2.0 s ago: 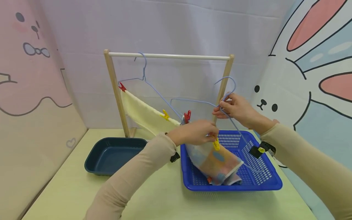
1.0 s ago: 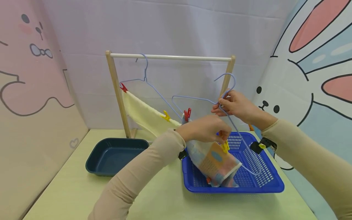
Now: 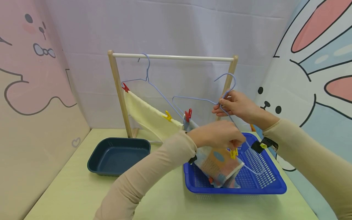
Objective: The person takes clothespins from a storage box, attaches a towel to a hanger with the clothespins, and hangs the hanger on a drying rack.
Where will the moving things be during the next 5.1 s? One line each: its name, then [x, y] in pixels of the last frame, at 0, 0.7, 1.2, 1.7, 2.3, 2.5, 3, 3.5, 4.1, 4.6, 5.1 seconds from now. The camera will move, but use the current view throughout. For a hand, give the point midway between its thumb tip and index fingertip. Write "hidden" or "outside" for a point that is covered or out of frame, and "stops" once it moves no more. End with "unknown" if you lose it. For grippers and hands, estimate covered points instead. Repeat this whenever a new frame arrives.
light blue wire hanger: [218, 105] [218, 106] [218, 105] [220, 105] [220, 104] [220, 105] [222, 109] [222, 111] [223, 110] [225, 108] [225, 102]
multicolored patterned towel: [215, 161] [214, 161] [214, 161] [215, 161] [215, 162] [216, 161] [219, 156] [218, 156] [220, 154] [222, 152] [221, 149]
yellow clothespin: [234, 153] [233, 155] [231, 155] [232, 155] [233, 154] [234, 152] [242, 148] [242, 149] [246, 141] [248, 138] [248, 133]
red clothespin: [188, 115] [188, 115] [189, 115] [189, 114] [190, 114] [190, 115] [191, 119] [192, 124] [194, 125] [195, 124] [194, 121]
left hand: [233, 148] [233, 147] [230, 147] [231, 151] [231, 153] [229, 151] [214, 128] [200, 112] [204, 112] [208, 111] [206, 106]
right hand: [219, 101] [218, 101] [219, 101] [220, 100] [221, 100] [221, 102] [222, 105] [223, 107] [224, 106] [226, 105] [233, 107]

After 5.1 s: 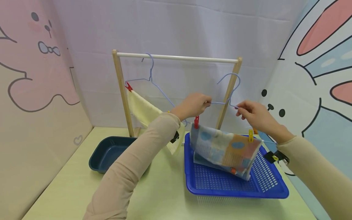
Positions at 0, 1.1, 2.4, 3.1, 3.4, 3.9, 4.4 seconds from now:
light blue wire hanger: [228, 103] [220, 91] [207, 73] [200, 71] [198, 74] [197, 78] [195, 81]
multicolored patterned towel: [224, 151] [220, 143] [209, 130] [205, 128] [203, 129] [203, 132] [203, 133]
yellow clothespin: [251, 136] [245, 125] [229, 111] [221, 107] [219, 109] [219, 111] [218, 113]
red clothespin: [196, 122] [190, 112] [178, 97] [175, 96] [174, 98] [175, 100] [173, 103]
left hand: [209, 107] [201, 96] [189, 79] [186, 75] [184, 76] [183, 81] [181, 84]
right hand: [236, 109] [249, 109] [238, 96] [229, 92] [227, 93] [225, 97] [223, 98]

